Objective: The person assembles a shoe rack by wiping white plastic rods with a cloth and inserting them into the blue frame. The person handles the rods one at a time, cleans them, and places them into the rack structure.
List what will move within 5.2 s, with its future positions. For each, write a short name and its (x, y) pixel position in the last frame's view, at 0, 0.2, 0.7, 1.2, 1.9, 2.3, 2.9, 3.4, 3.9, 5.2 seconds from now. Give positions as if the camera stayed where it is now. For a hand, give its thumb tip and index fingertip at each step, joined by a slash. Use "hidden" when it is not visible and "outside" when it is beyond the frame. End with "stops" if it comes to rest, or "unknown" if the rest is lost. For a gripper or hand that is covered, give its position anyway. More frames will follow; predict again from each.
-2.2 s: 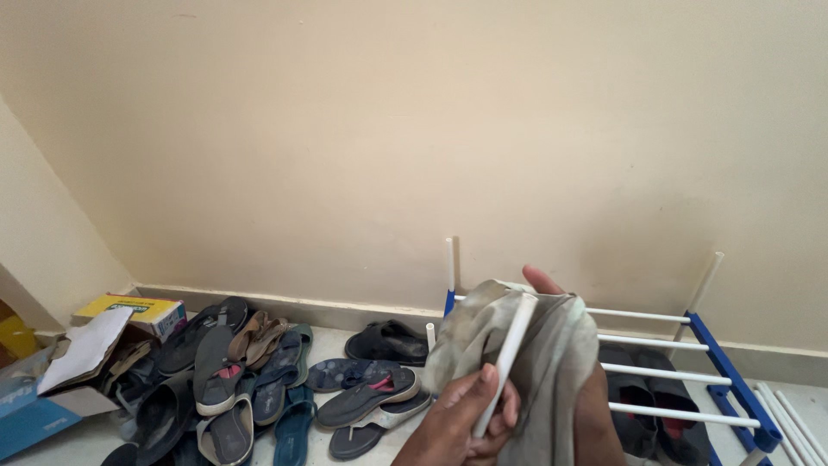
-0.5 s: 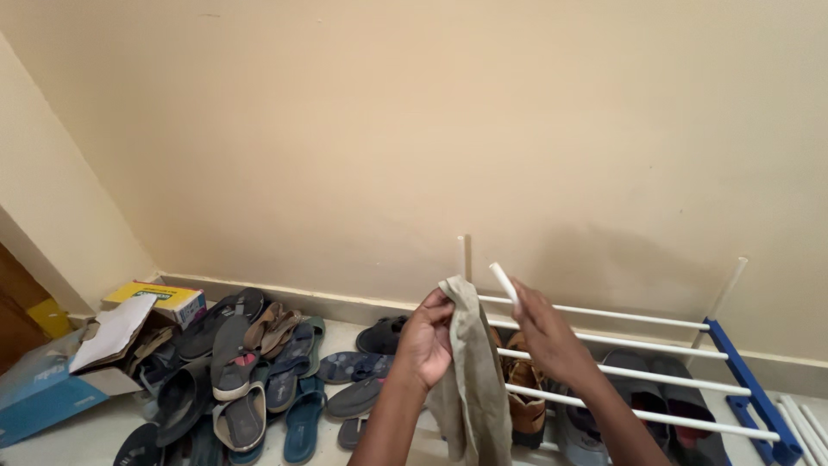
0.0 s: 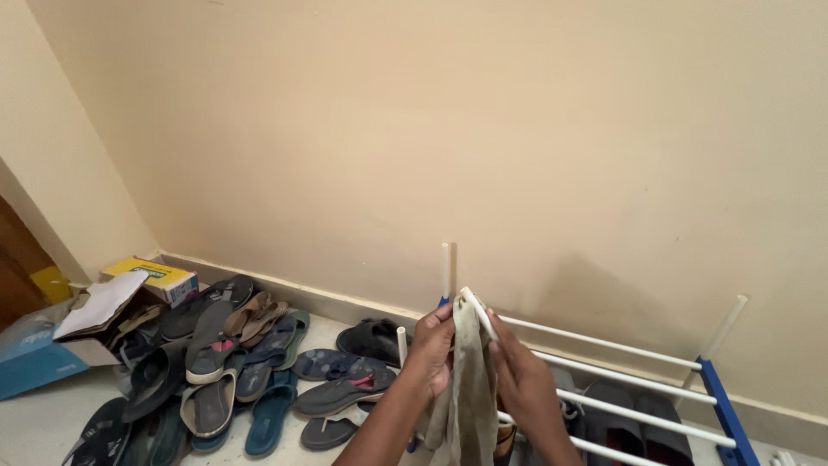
short white plastic rod: (486, 322) (493, 333) (491, 341) (487, 351) (491, 350) (495, 349) (489, 357) (500, 346) (497, 353) hidden
grey-green cloth: (467, 388) (474, 383) (479, 379) (476, 383) (486, 388) (487, 387) (483, 384) (488, 387) (490, 385) (506, 350)
left hand: (465, 312)/(473, 305) (472, 314)/(479, 306) (470, 306)/(479, 301) (463, 315)/(471, 308) (470, 320)/(484, 315) (467, 318)/(484, 316) (461, 317)/(480, 319) (465, 316)/(485, 316) stops
right hand: (492, 348)/(493, 315) (499, 363)/(499, 327) (499, 364)/(491, 340) (502, 372)/(488, 353) (500, 373)/(493, 349) (507, 375)/(508, 345) (507, 380)/(487, 364) (522, 376)/(512, 341) (504, 375)/(503, 350) (504, 378)/(513, 357)

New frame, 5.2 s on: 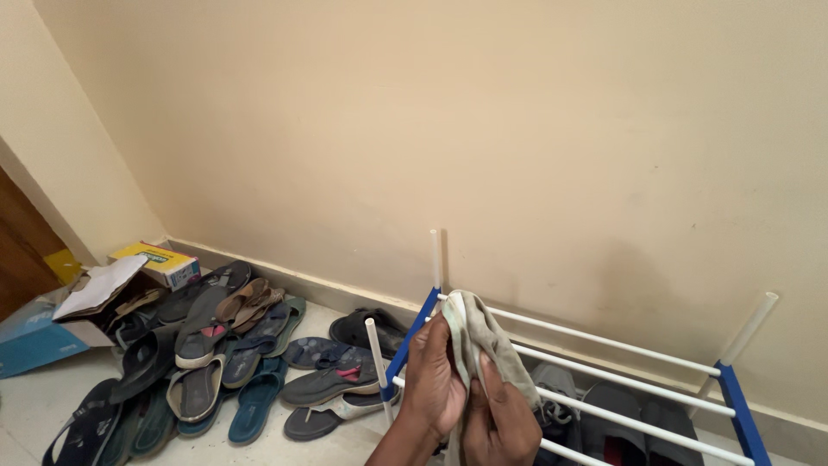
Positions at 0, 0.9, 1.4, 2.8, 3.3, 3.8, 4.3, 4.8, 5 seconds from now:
short white plastic rod: hidden hidden (464, 349) (470, 355) (496, 356) (527, 344) (563, 358) (500, 327) (488, 318)
grey-green cloth: (481, 349) (471, 350) (448, 355) (454, 370) (483, 399) (479, 429) (468, 428) (488, 414) (491, 426)
left hand: (444, 314)/(464, 313) (449, 313)/(469, 318) (413, 305)/(434, 279) (439, 308)/(448, 302) (486, 351)/(495, 350) (506, 359)/(516, 370) (496, 370)/(505, 380) (481, 346)/(491, 337) (496, 358)/(501, 344)
right hand: (477, 381)/(487, 357) (481, 389)/(480, 357) (473, 390)/(481, 359) (475, 381)/(477, 363) (506, 364)/(506, 381) (545, 350)/(530, 337) (610, 346)/(598, 340) (534, 361)/(530, 349) (515, 364)/(514, 351)

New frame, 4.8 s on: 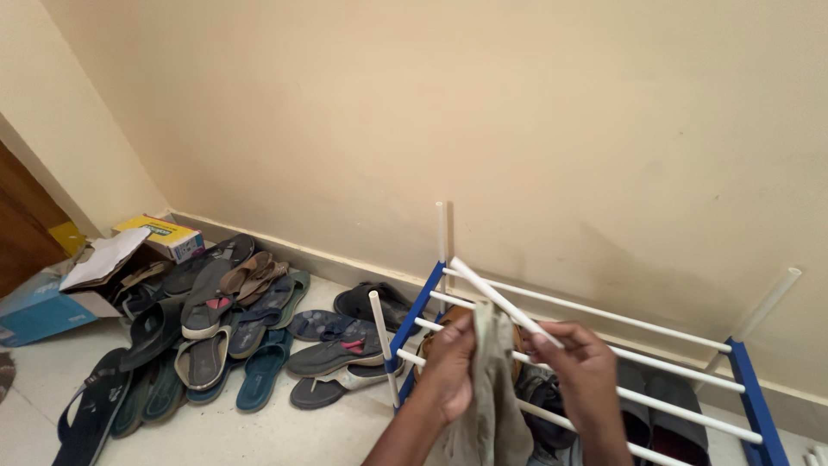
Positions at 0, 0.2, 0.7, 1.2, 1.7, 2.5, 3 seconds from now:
short white plastic rod: (506, 303) (494, 294) (517, 308) (526, 309) (511, 303) (533, 324) (496, 301)
left hand: (487, 323)/(497, 314) (502, 335)/(507, 321) (482, 302)/(486, 292) (467, 305)/(479, 300) (510, 324)/(518, 315) (483, 312)/(483, 304) (505, 318)/(512, 317)
right hand: (541, 337)/(537, 326) (521, 341)/(521, 328) (549, 341)/(554, 323) (561, 324)/(562, 314) (533, 338)/(536, 324) (564, 345)/(567, 330) (527, 338)/(519, 348)

